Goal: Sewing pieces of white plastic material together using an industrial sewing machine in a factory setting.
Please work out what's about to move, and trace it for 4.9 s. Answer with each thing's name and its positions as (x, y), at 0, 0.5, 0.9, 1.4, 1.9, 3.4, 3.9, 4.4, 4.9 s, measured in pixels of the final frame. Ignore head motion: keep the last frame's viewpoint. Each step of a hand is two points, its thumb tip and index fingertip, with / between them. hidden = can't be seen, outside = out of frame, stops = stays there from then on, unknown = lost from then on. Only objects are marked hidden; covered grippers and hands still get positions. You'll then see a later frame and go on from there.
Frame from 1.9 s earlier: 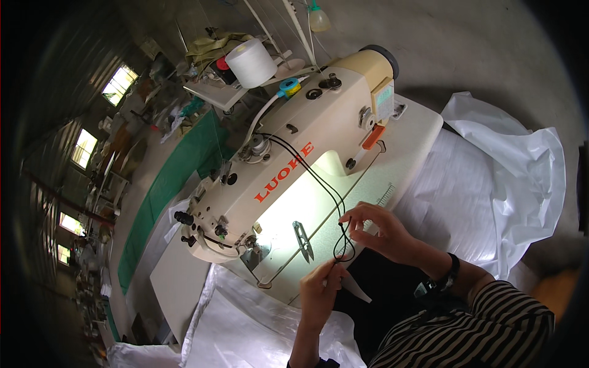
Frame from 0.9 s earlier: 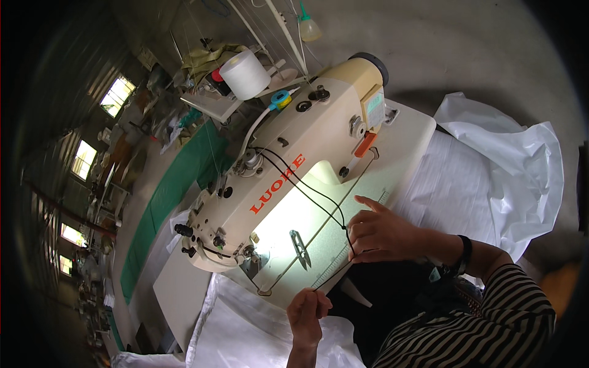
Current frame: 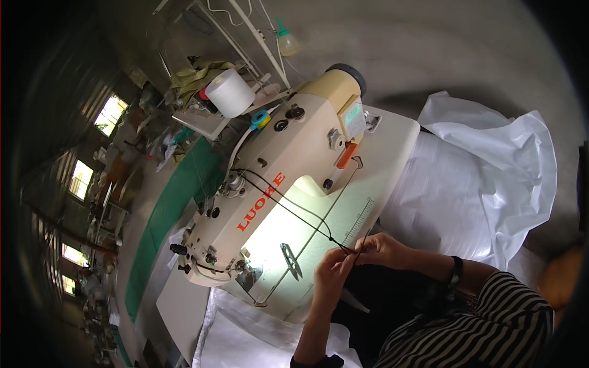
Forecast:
black knotted cord: (308, 219) (315, 211) (308, 214) (308, 215) (303, 212) (307, 191) (284, 200) stops
white plastic sheet: (258, 339) (258, 339) (258, 339) (258, 339) (258, 339) (258, 339) (258, 339) (258, 339) outside
left hand: (345, 257)/(346, 249) (332, 256)/(334, 258) (341, 253)/(340, 255) (355, 251)/(357, 250) (370, 256)/(370, 252) (334, 255)/(333, 241) (324, 286)/(325, 272) (217, 338)/(215, 330) (211, 323)/(208, 323)
right hand: (357, 258)/(354, 259) (381, 205)/(379, 218) (374, 228)/(371, 217) (366, 249)/(370, 242) (381, 230)/(386, 225) (378, 199)/(374, 192) (342, 208)/(340, 194) (320, 323)/(319, 316) (297, 347)/(289, 335)

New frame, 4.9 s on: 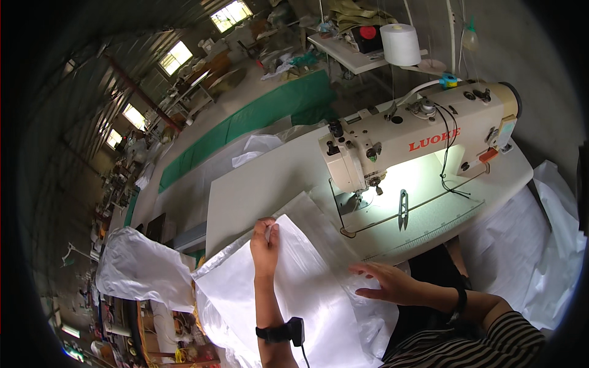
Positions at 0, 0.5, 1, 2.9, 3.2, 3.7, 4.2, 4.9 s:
white plastic sheet: (290, 299) (299, 271) (310, 272) (323, 272) (323, 270) (351, 273) (350, 278) (313, 267)
left hand: (275, 226)/(272, 224) (289, 203)/(288, 201) (297, 207)/(293, 202) (358, 213)/(356, 210) (363, 213)/(368, 205) (359, 219)/(364, 213) (357, 220)/(362, 215) (366, 231)/(358, 209)
right hand: (357, 293)/(354, 278) (365, 295)/(369, 300) (388, 290)/(390, 281) (389, 284)/(383, 287) (391, 282)/(388, 270) (388, 284)/(382, 262) (380, 271)/(381, 256) (377, 259)/(375, 243)

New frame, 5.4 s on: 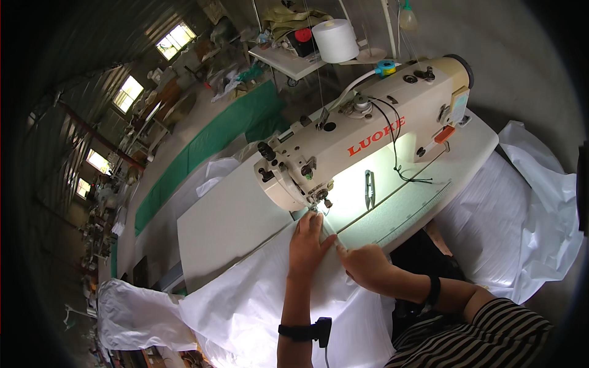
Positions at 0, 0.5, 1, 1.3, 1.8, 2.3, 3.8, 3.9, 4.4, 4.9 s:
white plastic sheet: (274, 299) (281, 296) (279, 296) (281, 296) (295, 291) (293, 299) (297, 311) (298, 314) (300, 320) (294, 318)
left hand: (334, 237)/(321, 217) (330, 237)/(325, 221) (332, 243)/(328, 227) (326, 244)/(326, 226) (392, 323)/(370, 303) (352, 347)/(340, 339) (364, 360)/(354, 346) outside (382, 367)/(365, 352) outside
right hand: (351, 264)/(343, 244) (339, 223)/(339, 219) (331, 207)/(335, 208) (337, 241)/(337, 236) (394, 287)/(395, 279) (403, 332)/(390, 333) outside outside outside (392, 344)/(401, 339)

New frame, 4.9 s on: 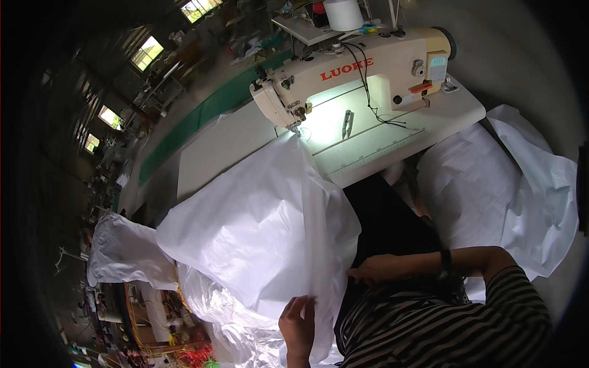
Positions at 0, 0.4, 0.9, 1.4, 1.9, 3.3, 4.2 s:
white plastic sheet: (262, 230) (262, 234) (260, 238) (255, 216) (254, 201) (264, 194) (267, 200)
left hand: (310, 302)/(310, 299) (304, 304)/(304, 301) (337, 308)/(336, 302) (362, 297)/(360, 294) (342, 262)/(340, 260) (285, 263)/(272, 254) (290, 282)/(280, 273)
right hand: (353, 283)/(364, 284) (337, 287)/(342, 287) (354, 350)/(350, 345) (316, 220)/(315, 200) (329, 210)/(325, 185) (389, 210)/(391, 207) (328, 282)/(329, 267)

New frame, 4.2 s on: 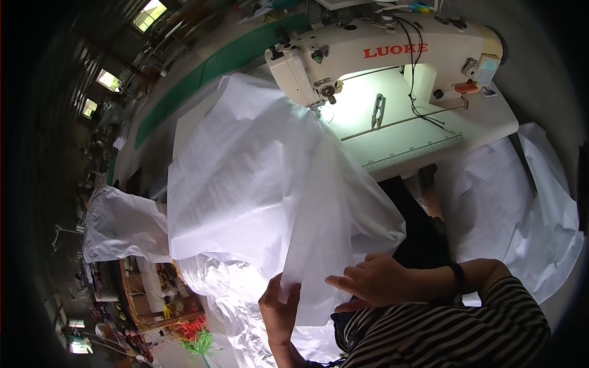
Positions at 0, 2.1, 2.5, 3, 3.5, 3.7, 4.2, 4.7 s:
black knotted cord: (413, 69) (413, 69) (413, 69) (413, 69) (413, 69) (413, 69) (428, 81) (480, 77)
white plastic sheet: (276, 193) (252, 178) (248, 168) (245, 163) (244, 144) (243, 142) (246, 142) (248, 146)
left hand: (298, 286)/(287, 276) (362, 291)/(361, 291) (342, 228)/(344, 228) (324, 186)/(326, 179) (325, 196)/(322, 188) (324, 198)/(319, 199) (322, 197)/(318, 196) (318, 198)/(315, 196)
right hand: (341, 295)/(343, 279) (340, 187)/(340, 163) (337, 175)/(336, 160) (351, 190)/(351, 195) (337, 260)/(332, 256) (389, 173)/(381, 168) (422, 99)/(411, 103) (521, 126)/(511, 128)

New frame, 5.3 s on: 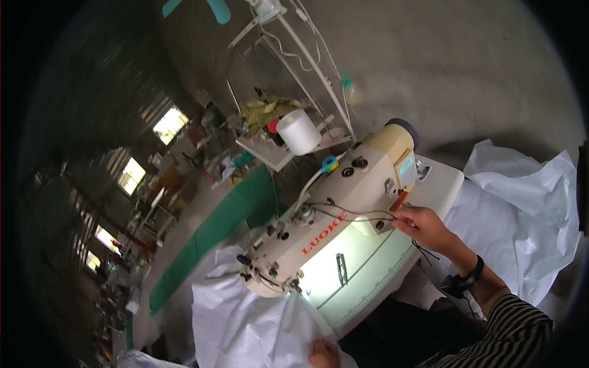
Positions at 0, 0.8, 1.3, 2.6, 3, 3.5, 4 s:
black knotted cord: (373, 217) (344, 244) stops
white plastic sheet: (253, 324) (282, 343) (279, 345) (279, 345) (278, 347) (279, 346) (277, 343)
left hand: (329, 342)/(323, 338) outside/(312, 367) outside (365, 365)/(362, 363) (374, 361)/(372, 361) outside (355, 366)/(348, 364)
right hand: (395, 228)/(394, 225) (387, 335)/(387, 325) outside outside (358, 338)/(356, 330) (369, 339)/(348, 325) (363, 342)/(347, 328)

